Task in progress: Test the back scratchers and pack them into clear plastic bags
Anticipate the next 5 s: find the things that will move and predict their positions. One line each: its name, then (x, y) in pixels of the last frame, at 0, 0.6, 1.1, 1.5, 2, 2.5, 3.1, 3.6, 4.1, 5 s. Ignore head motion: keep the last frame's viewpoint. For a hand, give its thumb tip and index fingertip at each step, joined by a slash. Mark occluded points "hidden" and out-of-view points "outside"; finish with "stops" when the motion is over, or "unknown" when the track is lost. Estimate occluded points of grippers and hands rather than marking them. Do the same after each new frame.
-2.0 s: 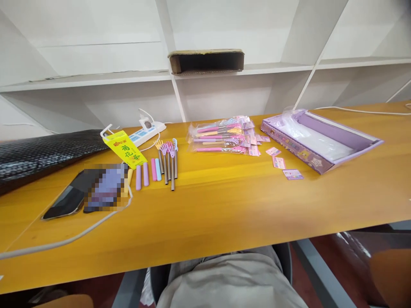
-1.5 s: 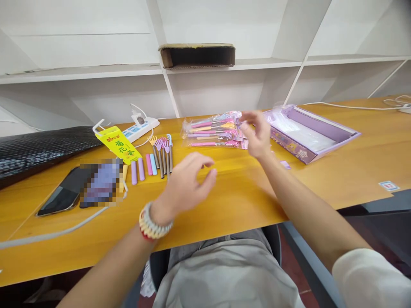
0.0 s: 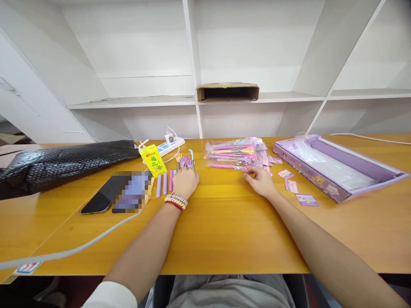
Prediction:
blue claw telescopic back scratcher: (192, 163) (241, 179) (239, 179) (238, 179) (238, 180) (246, 173) (254, 169) (252, 170) (251, 170) (253, 167)
light blue handle grip: (175, 180) (175, 180) (175, 180) (175, 180) (175, 180) (175, 180) hidden hidden hidden (217, 174)
left hand: (195, 172)/(191, 174) (236, 197)/(227, 198) (233, 196)/(223, 200) (233, 196)/(225, 198) (232, 192)/(227, 196) (227, 185)/(225, 189) (179, 180)/(175, 185) (176, 183)/(173, 182) (177, 179)/(172, 178) (208, 180)/(211, 177)
right hand: (247, 175)/(245, 176) (237, 178)/(244, 191) (236, 181)/(242, 190) (238, 176)/(240, 182) (240, 180)/(238, 181) (248, 173)/(245, 172) (253, 166)/(252, 168) (250, 168)/(250, 170) (248, 169)/(247, 170) (262, 163)/(255, 165)

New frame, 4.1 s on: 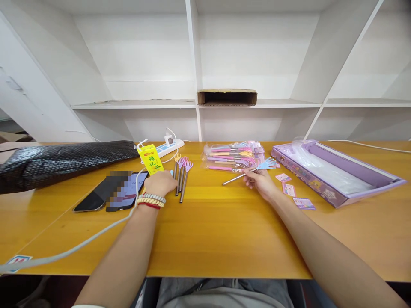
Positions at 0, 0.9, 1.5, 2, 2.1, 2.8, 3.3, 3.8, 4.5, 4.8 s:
blue claw telescopic back scratcher: (249, 173) (250, 169) (247, 172) (247, 175) (247, 176) (232, 175) (234, 179) (235, 182) (230, 184) (228, 184)
light blue handle grip: hidden (215, 175) (213, 178) (215, 180) (215, 180) (205, 177) (213, 181) (218, 185) (215, 184) (213, 184)
left hand: (174, 179)/(169, 179) (205, 181)/(208, 178) (213, 178)/(210, 182) (215, 181)/(212, 186) (217, 181)/(213, 188) (203, 175)/(202, 183) (213, 182)/(209, 187) (218, 188)/(213, 193) (224, 188)/(224, 184) (225, 189)/(224, 187)
right hand: (245, 171)/(245, 172) (259, 165)/(252, 166) (260, 168)/(252, 169) (261, 171)/(258, 172) (260, 172)/(256, 173) (256, 173)/(250, 170) (246, 177)/(248, 181) (244, 179)/(245, 182) (243, 180)/(242, 173) (237, 181)/(236, 180)

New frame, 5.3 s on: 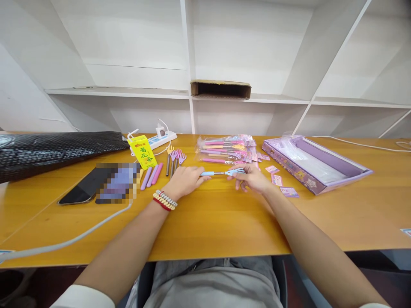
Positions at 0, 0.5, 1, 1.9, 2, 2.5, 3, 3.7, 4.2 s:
blue claw telescopic back scratcher: (220, 174) (220, 179) (214, 166) (244, 155) (245, 156) (245, 156) (244, 159) (222, 165) (219, 173)
light blue handle grip: (204, 174) (209, 180) (179, 168) hidden hidden hidden hidden (182, 166) (191, 171)
left hand: (210, 179)/(202, 177) (210, 181)/(203, 181) (202, 169)/(202, 169) (177, 162)/(178, 157) (177, 162)/(176, 157) (176, 161)/(175, 159) (172, 162)/(169, 164) (211, 170)/(206, 166) (217, 175)/(214, 173)
right hand: (231, 175)/(230, 173) (227, 176)/(231, 177) (241, 164)/(244, 162) (334, 141)/(334, 144) (334, 144)/(336, 146) (339, 150)/(334, 145) (347, 150)/(332, 152) (265, 157)/(258, 158) (241, 174)/(243, 173)

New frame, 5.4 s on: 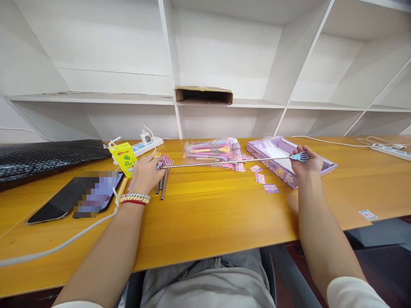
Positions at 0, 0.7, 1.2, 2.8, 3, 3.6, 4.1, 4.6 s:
blue claw telescopic back scratcher: (231, 162) (203, 174) (200, 178) (200, 187) (200, 187) (200, 186) (195, 188) (199, 184)
light blue handle grip: hidden (175, 177) hidden hidden hidden hidden (182, 206) (194, 205)
clear plastic bag: hidden hidden hidden hidden hidden (271, 161) (222, 182) (221, 183)
left hand: (164, 166)/(163, 163) (203, 179)/(199, 176) (201, 182)/(196, 185) (205, 188)/(202, 187) (205, 189)/(202, 187) (202, 187)/(201, 186) (200, 185)/(194, 187) (203, 179)/(198, 185)
right hand: (307, 150)/(305, 147) (222, 175)/(219, 168) unknown

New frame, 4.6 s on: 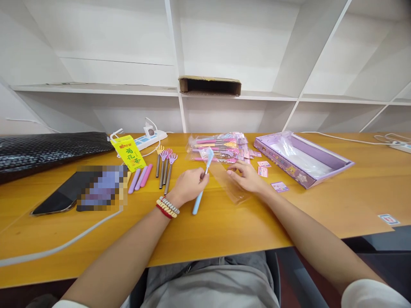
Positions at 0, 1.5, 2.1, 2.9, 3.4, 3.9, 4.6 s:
blue claw telescopic back scratcher: (204, 180) (239, 172) (235, 172) (228, 175) (224, 176) (210, 168) (212, 168)
light blue handle grip: (198, 202) (250, 193) hidden hidden hidden (224, 176) (224, 175)
clear plastic bag: (227, 180) (205, 164) (202, 159) (200, 160) (200, 162) (198, 156) (194, 153)
left hand: (208, 175)/(203, 181) (218, 180)/(209, 180) (210, 167)/(208, 166) (214, 172)/(213, 166) (210, 167)/(210, 169) (203, 163)/(204, 165) (199, 160)/(201, 161)
right hand: (229, 173)/(227, 172) (228, 181)/(239, 174) (227, 178)/(239, 181) (228, 176)/(232, 183) (225, 177)/(228, 181) (224, 180)/(223, 178) (223, 181)/(224, 171)

